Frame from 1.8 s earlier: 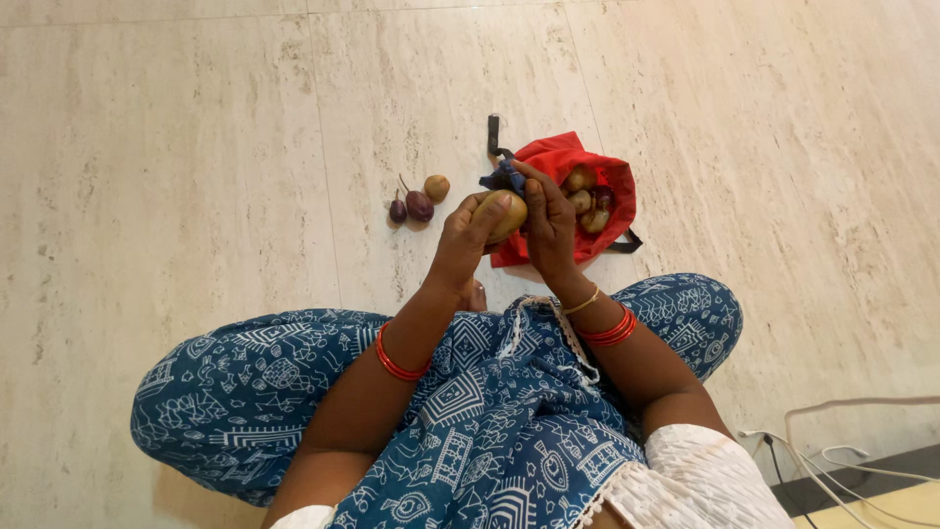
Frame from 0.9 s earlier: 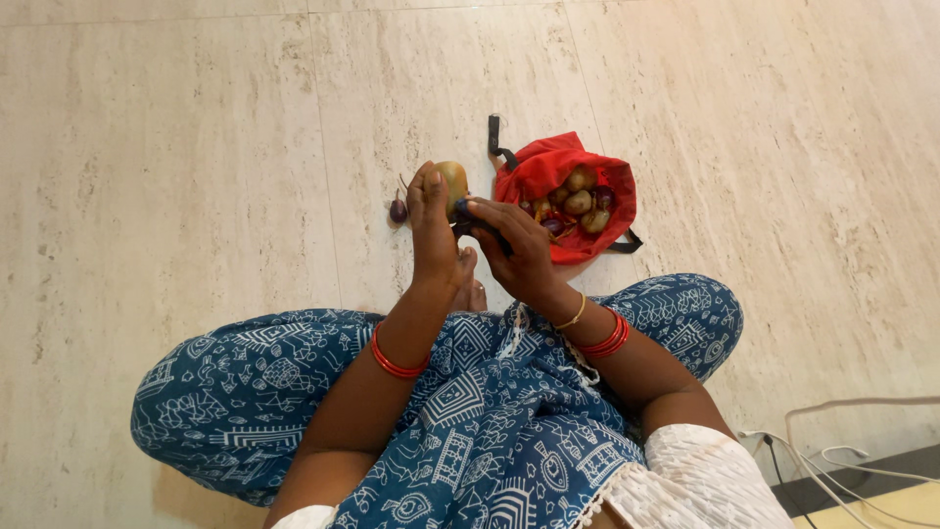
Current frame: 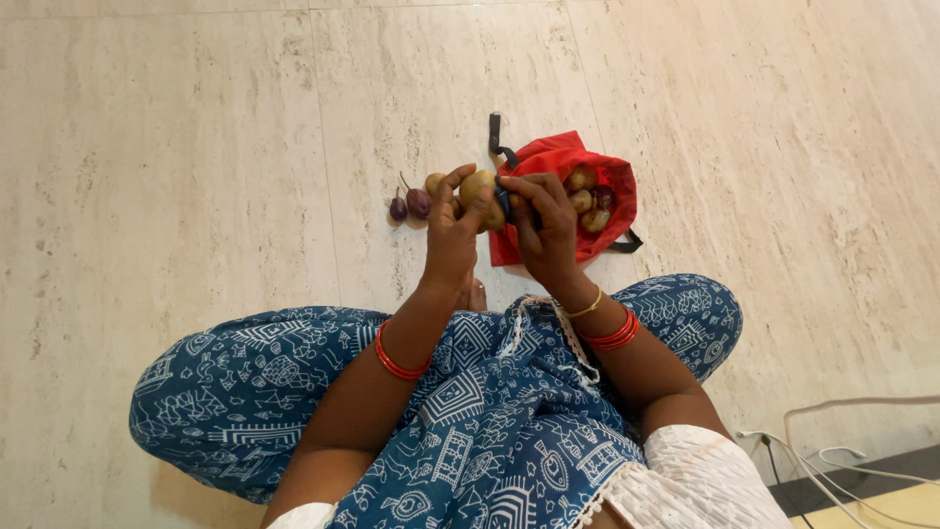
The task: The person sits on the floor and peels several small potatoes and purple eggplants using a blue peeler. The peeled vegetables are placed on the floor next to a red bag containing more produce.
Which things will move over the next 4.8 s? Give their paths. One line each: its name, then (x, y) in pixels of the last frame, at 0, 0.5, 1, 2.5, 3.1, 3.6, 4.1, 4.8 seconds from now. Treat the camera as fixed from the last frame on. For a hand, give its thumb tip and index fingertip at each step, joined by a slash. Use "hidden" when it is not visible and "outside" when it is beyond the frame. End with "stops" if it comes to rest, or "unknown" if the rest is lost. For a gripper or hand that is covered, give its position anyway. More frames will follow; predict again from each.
large yellow-brown potato: (482, 197) (457, 188) (467, 190) (472, 198) (481, 214) (453, 192) (471, 204) (471, 207)
dark blue cloth-like peeler: (507, 204) (485, 205) (499, 203) (489, 213) (509, 208) (469, 222) (490, 212) (493, 207)
left hand: (485, 189)/(474, 168) (452, 179)/(439, 178) (478, 187)/(448, 179) (455, 186)/(463, 171) (461, 189)/(490, 180) (443, 181)/(443, 175) (462, 186)/(468, 182) (451, 188)/(472, 174)
right hand: (514, 195)/(505, 178) (486, 216)/(479, 200) (498, 205)/(495, 195) (491, 215)/(487, 203) (509, 204)/(506, 189) (470, 231)/(467, 218) (488, 213)/(487, 200) (492, 211)/(491, 196)

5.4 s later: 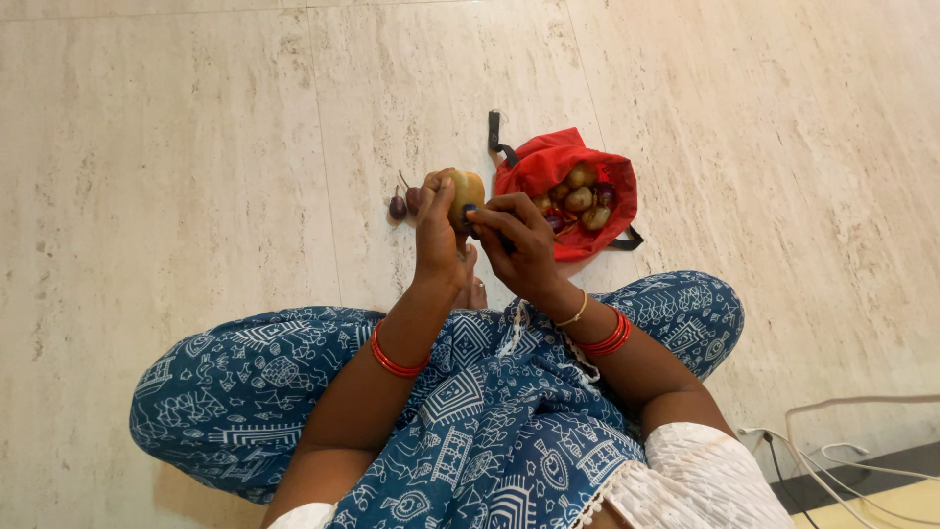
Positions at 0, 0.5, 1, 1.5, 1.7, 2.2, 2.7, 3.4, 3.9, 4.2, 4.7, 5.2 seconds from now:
large yellow-brown potato: (464, 195) (474, 207) (469, 208) (459, 195) (471, 200) (480, 211) (459, 192) (476, 207) (467, 201) (466, 198) (473, 198) (498, 215)
dark blue cloth-like peeler: (473, 217) (491, 211) (490, 210) (474, 217) (486, 214) (506, 208) (469, 217) (496, 208) (488, 215) (485, 219) (496, 223) (527, 198)
left hand: (443, 182)/(452, 173) (461, 188)/(473, 176) (452, 192)/(463, 179) (439, 182)/(440, 178) (459, 185)/(462, 173) (467, 191)/(478, 178) (448, 178)/(445, 173) (461, 186)/(475, 179) (449, 185)/(460, 168) (448, 184)/(457, 165) (462, 186)/(467, 164) (490, 202)/(504, 181)
right hand: (476, 227)/(473, 212) (490, 215)/(488, 201) (488, 213)/(485, 199) (477, 226)/(473, 211) (483, 217)/(482, 203) (502, 202)/(500, 186) (468, 229)/(467, 212) (491, 212)/(493, 197) (482, 219)/(483, 202) (479, 220)/(479, 204) (490, 214)/(495, 202) (519, 186)/(514, 182)

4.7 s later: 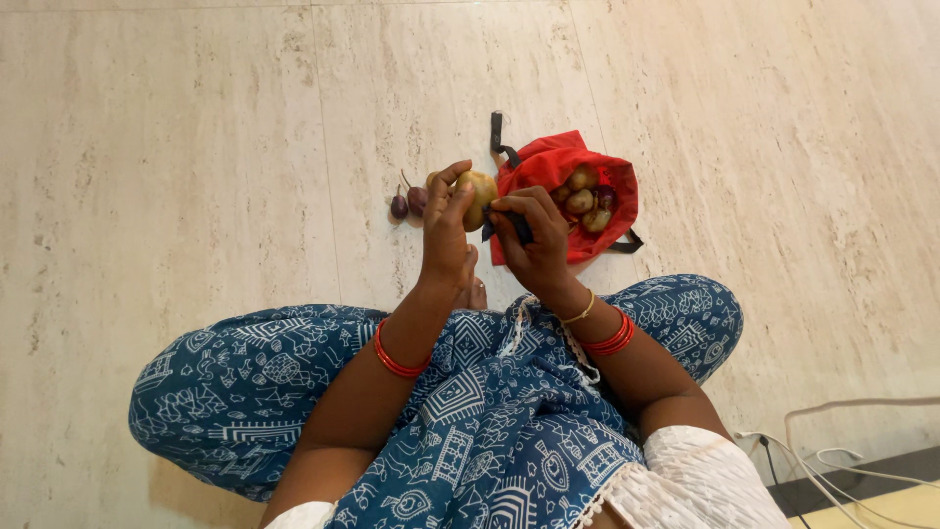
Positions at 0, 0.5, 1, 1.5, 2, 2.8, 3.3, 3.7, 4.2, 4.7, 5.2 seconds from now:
large yellow-brown potato: (476, 197) (500, 214) (484, 205) (454, 189) (470, 196) (449, 186) (393, 163) (376, 178) (460, 177) (444, 160) (447, 159)
dark blue cloth-like peeler: (499, 222) (530, 198) (519, 201) (466, 229) (492, 218) (474, 225) (503, 214) (506, 208) (537, 199) (556, 200) (567, 197)
left hand: (465, 185)/(470, 162) (493, 201)/(507, 180) (486, 193)/(484, 172) (424, 173)/(438, 157) (455, 181)/(457, 162) (440, 172)/(437, 154) (386, 151)/(366, 135) (390, 175)/(352, 167) (456, 194)/(461, 162) (447, 176)/(444, 141) (454, 171)/(444, 149)
right hand: (493, 213)/(498, 201) (522, 186)/(517, 181) (507, 201)/(507, 183) (462, 244)/(459, 228) (490, 216)/(491, 200) (475, 229)/(471, 216) (496, 205)/(495, 191) (502, 199)/(503, 187) (531, 190)/(532, 181) (551, 192)/(552, 184) (563, 187)/(563, 178)

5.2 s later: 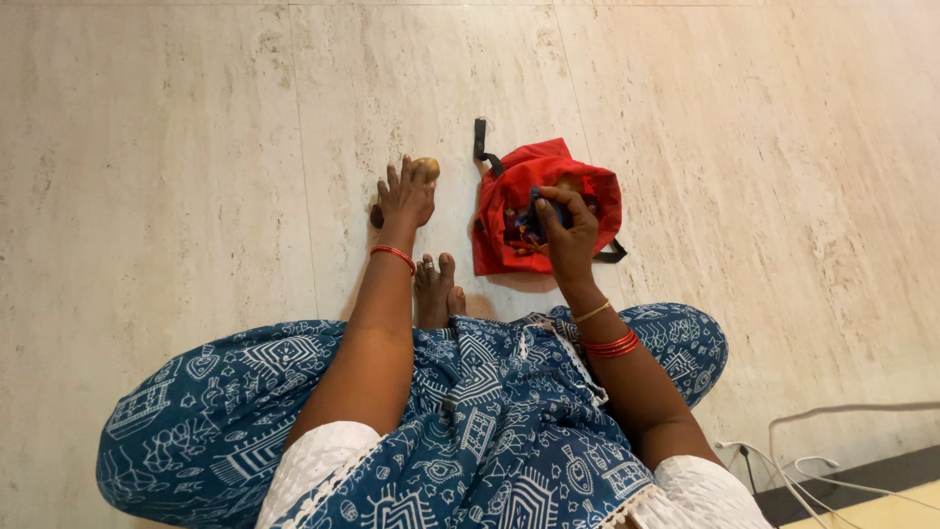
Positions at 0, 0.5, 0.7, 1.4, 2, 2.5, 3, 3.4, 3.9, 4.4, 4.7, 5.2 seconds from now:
dark blue cloth-like peeler: (545, 212) (582, 195) (573, 198) (539, 210) (509, 220) (474, 222) (425, 233) (404, 266) (460, 212) (430, 242) (456, 218) (434, 223)
long-stemmed purple eggplant: hidden hidden hidden hidden (478, 190) (431, 222) (412, 225) (376, 207) (446, 239) (406, 217) (440, 235) (426, 234)
left hand: (432, 183)/(422, 161) (404, 167)/(394, 167) (398, 161)/(392, 166) (350, 91)/(363, 88) (393, 177)/(397, 159) (429, 210)/(425, 194) (407, 209)/(419, 196) (361, 195)/(357, 177) (424, 221)/(441, 203) (394, 208)/(396, 194) (425, 214)/(431, 190) (413, 214)/(418, 191)
right hand: (541, 201)/(541, 193) (587, 187)/(579, 166) (542, 210)/(533, 203) (491, 232)/(501, 215) (472, 199)/(493, 185) (466, 205)/(467, 182) (422, 253)/(420, 209) (416, 274)/(394, 248) (454, 226)/(441, 219) (432, 248)/(428, 228) (454, 222)/(450, 217) (440, 232)/(436, 220)

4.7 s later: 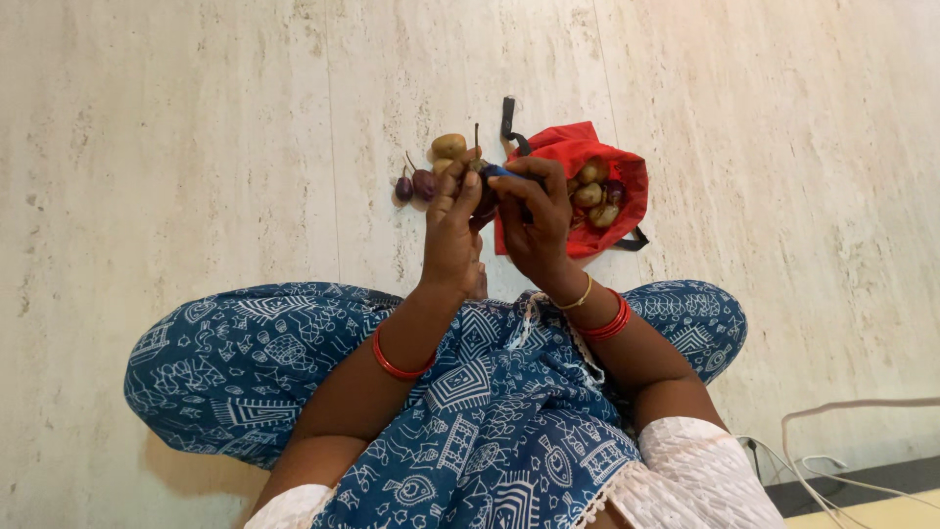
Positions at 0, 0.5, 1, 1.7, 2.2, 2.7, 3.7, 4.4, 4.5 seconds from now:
dark blue cloth-like peeler: (502, 182) (481, 185) (472, 198) (534, 183) (484, 194) (478, 199) (483, 196) (504, 193) (509, 192)
long-stemmed purple eggplant: (482, 200) (469, 198) (455, 180) (506, 198) (464, 192) (459, 185) (457, 184) (480, 196) (484, 199)
left hand: (470, 177)/(477, 154) (458, 177)/(464, 153) (446, 168)/(437, 136) (508, 201)/(510, 157) (453, 180)/(457, 151) (445, 168)/(452, 145) (442, 172)/(445, 149) (472, 179)/(481, 154) (476, 181)/(487, 156)
right hand: (499, 187)/(498, 180) (485, 195)/(483, 182) (474, 208)/(468, 202) (522, 174)/(518, 160) (484, 200)/(480, 188) (480, 207)/(477, 198) (481, 205)/(477, 193) (500, 191)/(497, 182) (505, 188)/(501, 179)

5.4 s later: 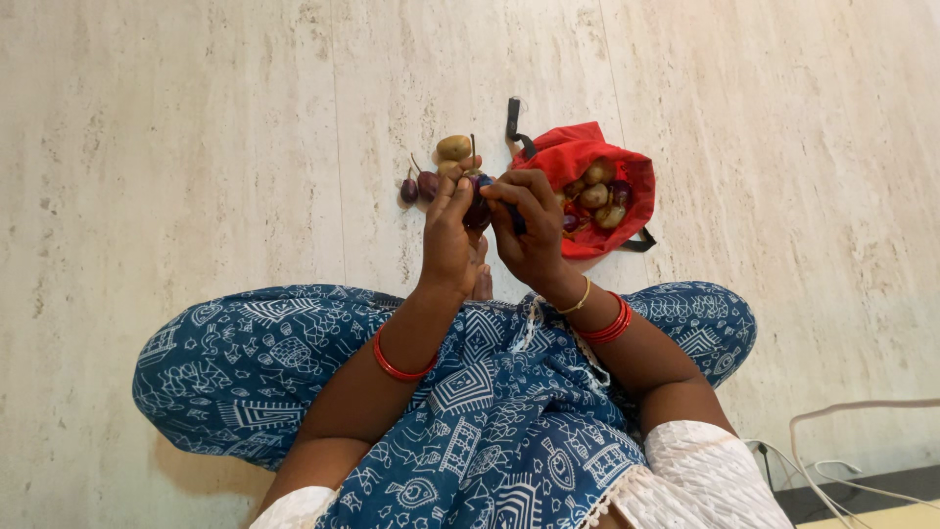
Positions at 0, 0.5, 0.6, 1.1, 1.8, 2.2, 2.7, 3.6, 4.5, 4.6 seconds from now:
dark blue cloth-like peeler: (492, 193) (492, 193) (492, 193) (492, 192) (492, 192) (504, 191) (514, 189) (507, 190) (492, 199) (500, 204)
long-stemmed purple eggplant: (476, 204) (476, 204) (476, 205) (475, 205) (477, 206) (486, 208) (494, 211) (488, 210) (466, 190) (470, 192)
left hand: (461, 181)/(479, 161) (461, 181)/(476, 162) (462, 181)/(477, 161) (463, 182)/(475, 162) (465, 182)/(479, 163) (477, 185)/(490, 168) (489, 191)/(500, 175) (480, 189)/(492, 171) (468, 179)/(462, 149) (473, 180)/(469, 151)
right hand: (491, 198)/(489, 187) (491, 198)/(489, 189) (491, 198)/(489, 189) (490, 198)/(488, 187) (492, 198)/(490, 187) (501, 191)/(499, 182) (513, 189)/(508, 176) (503, 190)/(500, 178) (488, 204)/(489, 197) (495, 199)/(494, 191)

